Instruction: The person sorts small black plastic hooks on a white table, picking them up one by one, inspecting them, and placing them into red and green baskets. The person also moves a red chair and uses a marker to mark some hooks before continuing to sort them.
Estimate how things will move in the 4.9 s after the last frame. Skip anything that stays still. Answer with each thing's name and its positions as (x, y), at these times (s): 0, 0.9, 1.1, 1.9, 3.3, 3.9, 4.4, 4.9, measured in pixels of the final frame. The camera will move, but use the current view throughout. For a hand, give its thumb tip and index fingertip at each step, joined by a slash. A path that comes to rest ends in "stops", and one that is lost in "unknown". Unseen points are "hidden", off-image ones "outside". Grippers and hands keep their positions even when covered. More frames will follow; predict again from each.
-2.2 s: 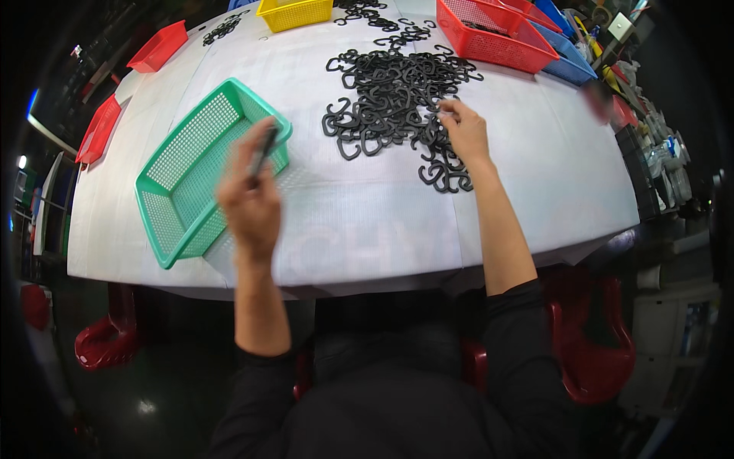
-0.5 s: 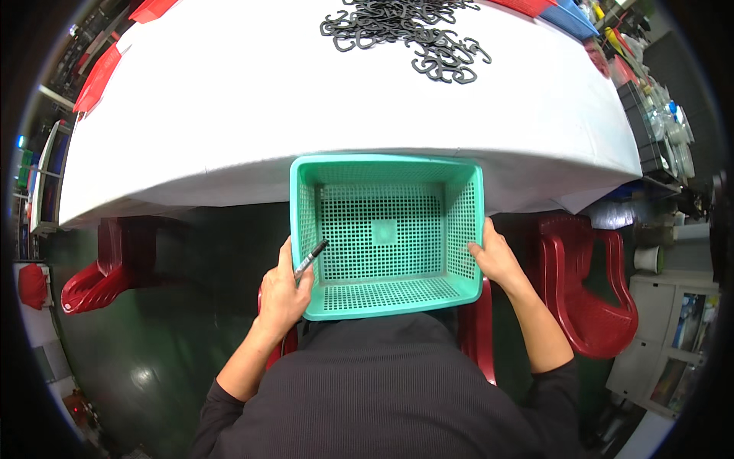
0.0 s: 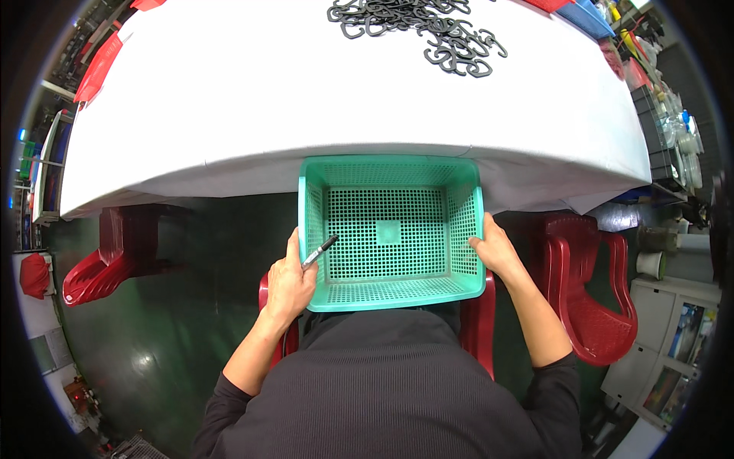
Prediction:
green plastic basket: (391, 233) (388, 230) (384, 223) (384, 227) (380, 194) stops
black and silver marker: (318, 254) (313, 242) (306, 238) (302, 249) (351, 59) stops
black plastic hook: hidden hidden hidden hidden (373, 96) (376, 99) (390, 96) (392, 107)
left hand: (310, 262)/(297, 227) (305, 256)/(298, 229) (302, 247)/(295, 219) (300, 252)/(293, 224) (360, 76)/(372, 80) (354, 79)/(376, 87) (364, 83)/(392, 100) (329, 73)/(329, 60)
right hand: (474, 238)/(479, 224) (467, 234)/(472, 221) (462, 232)/(470, 216) (463, 236)/(472, 217) (419, 88)/(411, 82) (408, 75)/(402, 58) (409, 88)/(401, 93) (413, 99)/(412, 92)

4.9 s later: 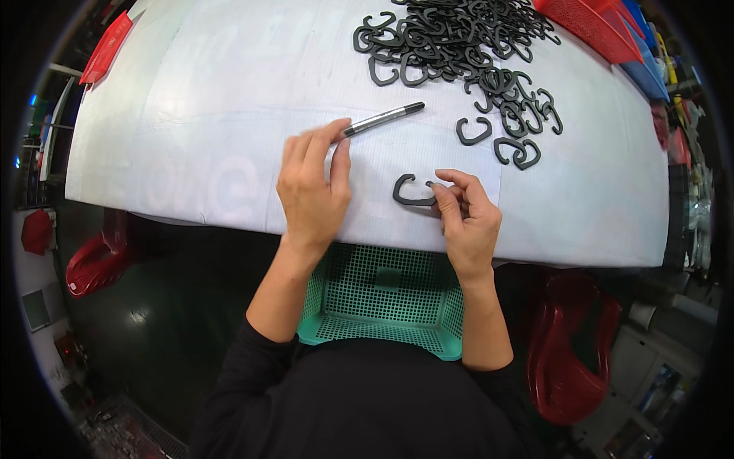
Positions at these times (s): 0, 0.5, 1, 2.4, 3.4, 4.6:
black and silver marker: (376, 120) (496, 243) (645, 246) (457, 193) (376, 219) (449, 186)
black marker cap: (339, 134) (335, 172) (331, 215) (291, 125) stops
black plastic hook: (414, 192) (413, 194) (413, 194) (404, 196) (316, 197) (388, 162)
left hand: (343, 143)/(344, 123) (441, 280)/(433, 262) (319, 225)/(321, 212) (396, 198)/(398, 180) (253, 116)/(286, 87) (286, 106)/(342, 83)
right hand: (440, 187)/(442, 175) (491, 222)/(464, 249) (653, 265)/(643, 239) (426, 207)/(429, 179) (355, 230)/(328, 203) (418, 170)/(403, 163)

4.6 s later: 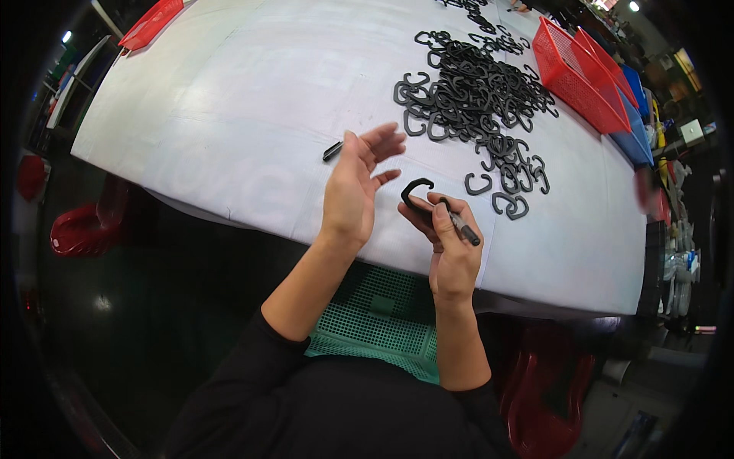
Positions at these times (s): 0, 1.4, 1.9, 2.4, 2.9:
black and silver marker: (459, 223) (518, 253) (485, 264) (473, 264) (472, 264)
black plastic hook: (417, 196) (421, 233) (420, 254) stops
left hand: (348, 133)/(390, 127) (417, 251)/(425, 219) (411, 273)/(423, 243) (418, 273)/(432, 240) (420, 273)/(433, 241)
right hand: (439, 206)/(427, 200) (501, 239)/(498, 214) (458, 253)/(461, 256) (447, 252)/(449, 260) (443, 251)/(447, 261)

